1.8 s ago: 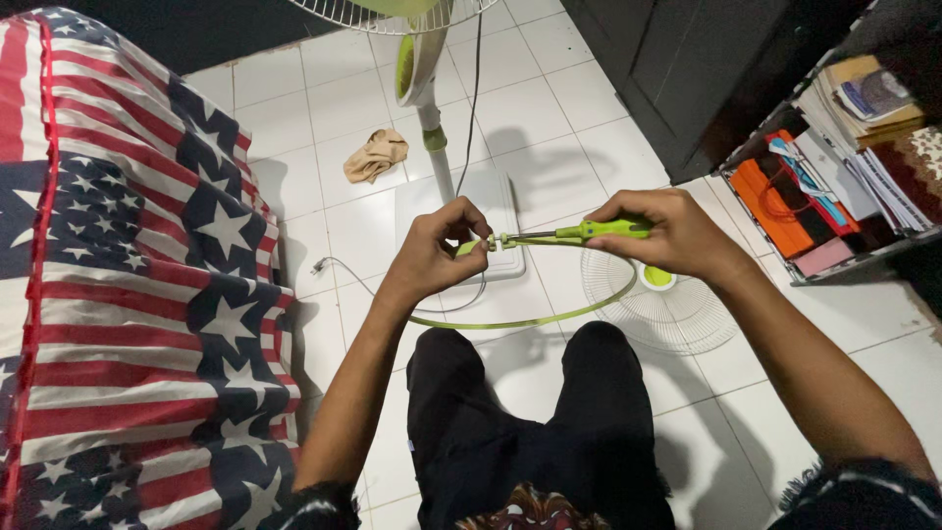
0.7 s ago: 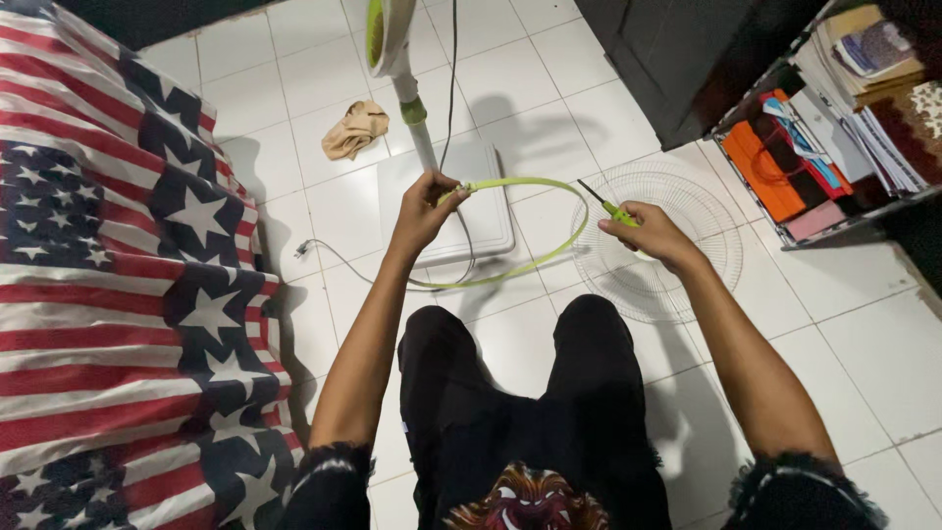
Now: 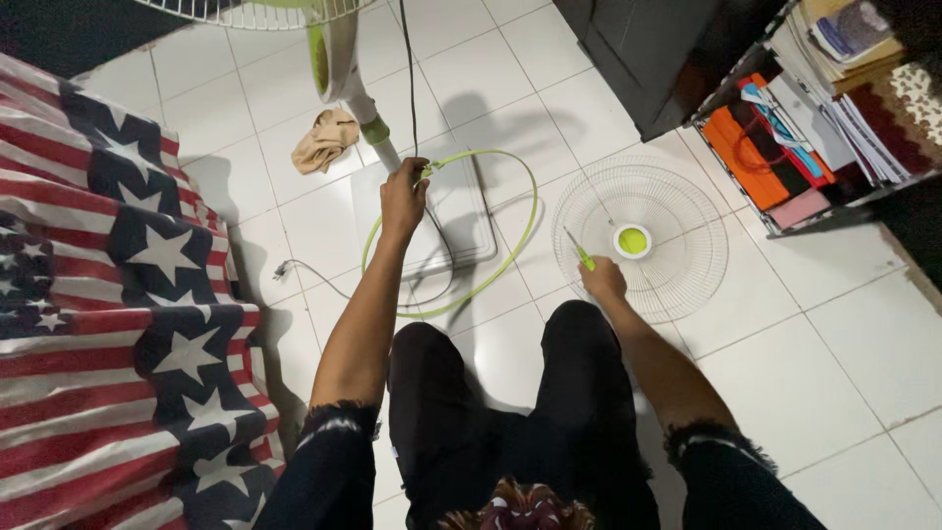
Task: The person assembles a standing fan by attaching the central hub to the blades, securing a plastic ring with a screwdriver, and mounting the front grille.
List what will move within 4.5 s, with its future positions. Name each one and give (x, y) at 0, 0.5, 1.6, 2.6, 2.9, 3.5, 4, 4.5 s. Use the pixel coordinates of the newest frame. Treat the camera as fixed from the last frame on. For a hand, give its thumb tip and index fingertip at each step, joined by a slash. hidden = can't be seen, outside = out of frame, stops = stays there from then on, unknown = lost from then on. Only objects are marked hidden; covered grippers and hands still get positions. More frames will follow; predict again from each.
green plastic ring: (450, 234) (443, 236) (450, 247) (482, 277) stops
green-handled screwdriver: (586, 259) (573, 281) (613, 257) (785, 135) (746, 93) (668, 135) (630, 226) (678, 171)
white wire front grille with green hub: (637, 241) (637, 241) (649, 247) (617, 226) (557, 203) (489, 202) (461, 156) (425, 151)
left hand: (427, 180)/(424, 164) (404, 176)/(393, 163) (398, 194)/(385, 169) (427, 224)/(422, 193) (375, 223)/(390, 197) (321, 245)/(341, 277) (287, 261)/(330, 283) (340, 282)/(370, 289)
right hand: (578, 265)/(585, 265) (571, 288)/(579, 283) (613, 266)/(624, 254) (755, 158)/(760, 165) (710, 110)/(711, 125) (647, 142)/(641, 149) (626, 219)/(602, 207) (662, 167)/(642, 172)

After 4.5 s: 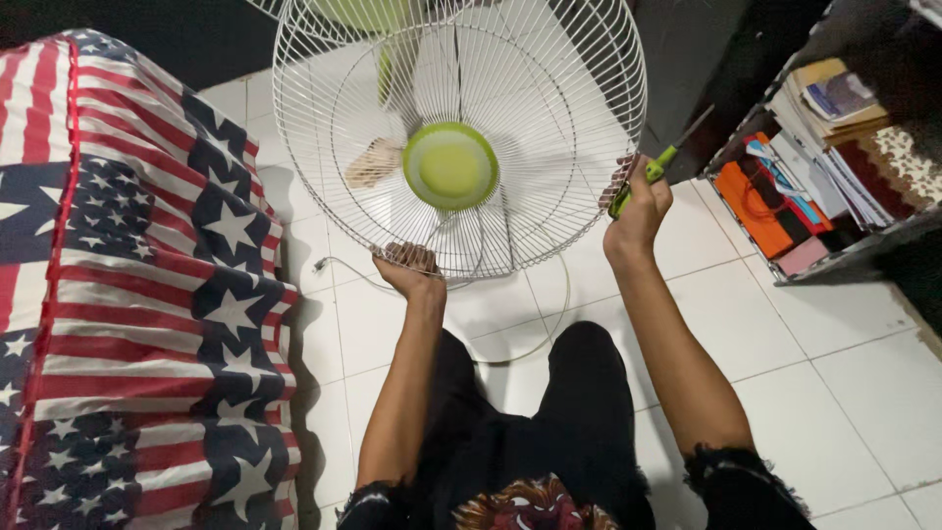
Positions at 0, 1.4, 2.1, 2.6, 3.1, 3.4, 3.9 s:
green-handled screwdriver: (658, 163) outside outside outside stops
white wire front grille with green hub: (455, 144) outside outside stops
left hand: (372, 250)/(396, 258) outside outside outside outside outside outside
right hand: (645, 159)/(629, 164) outside outside outside outside outside outside

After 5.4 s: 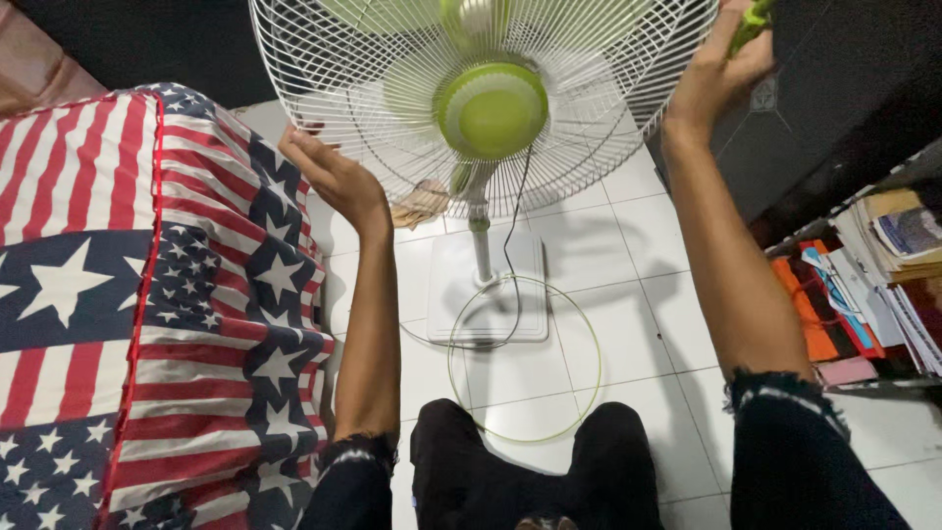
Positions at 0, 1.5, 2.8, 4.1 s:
green plastic ring: (525, 358) (525, 358) (528, 363) (544, 316)
green-handled screwdriver: (757, 15) (728, 301) (729, 328) (626, 329)
white wire front grille with green hub: (489, 85) (640, 335) (636, 349) (559, 358)
left hand: (304, 144)/(314, 130) (466, 348)/(446, 339) (472, 317)/(460, 300) (481, 287)/(484, 289)
right hand: (730, 16)/(713, 36) (693, 305)/(688, 314) (691, 331)/(689, 348) (597, 345)/(601, 353)

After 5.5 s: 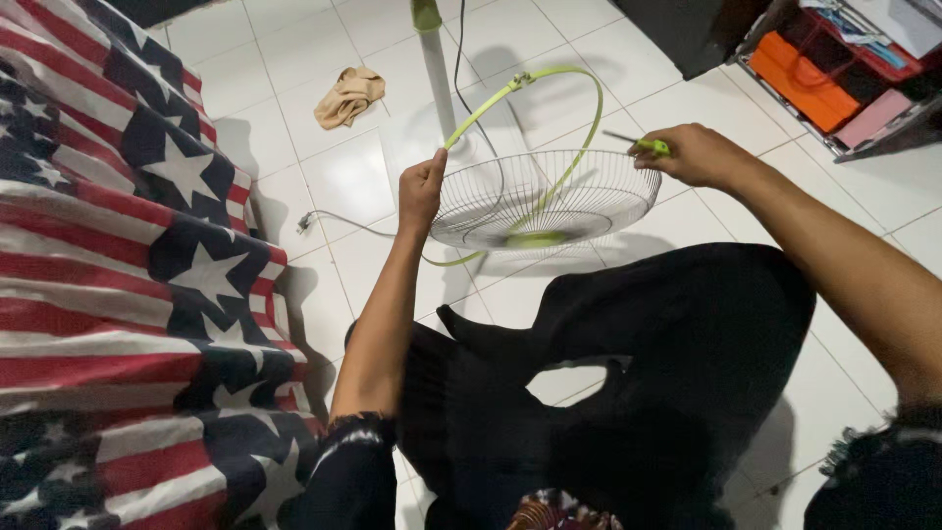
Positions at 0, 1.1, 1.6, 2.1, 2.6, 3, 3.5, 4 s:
green plastic ring: (508, 166) (485, 136) (489, 138) (505, 139) (527, 159) (529, 160) (526, 160) (536, 165)
green-handled screwdriver: (649, 146) (624, 231) (626, 225) (653, 217) stops
white wire front grille with green hub: (540, 203) (503, 183) (503, 181) (514, 182) (532, 179) (534, 179) (530, 177) (536, 185)
left hand: (444, 148)/(432, 186) (398, 118)/(389, 162) (402, 117)/(390, 159) (418, 116)/(426, 134) (433, 117)/(447, 134) (445, 120)/(447, 145) (426, 124)/(427, 151) (438, 131)/(427, 163)
right hand: (639, 163)/(639, 152) (618, 256)/(634, 238) (611, 239)/(629, 213) (610, 143)/(612, 163) (622, 102)/(631, 79) (625, 106)/(617, 115) (612, 99)/(614, 111) (558, 133)/(570, 77)

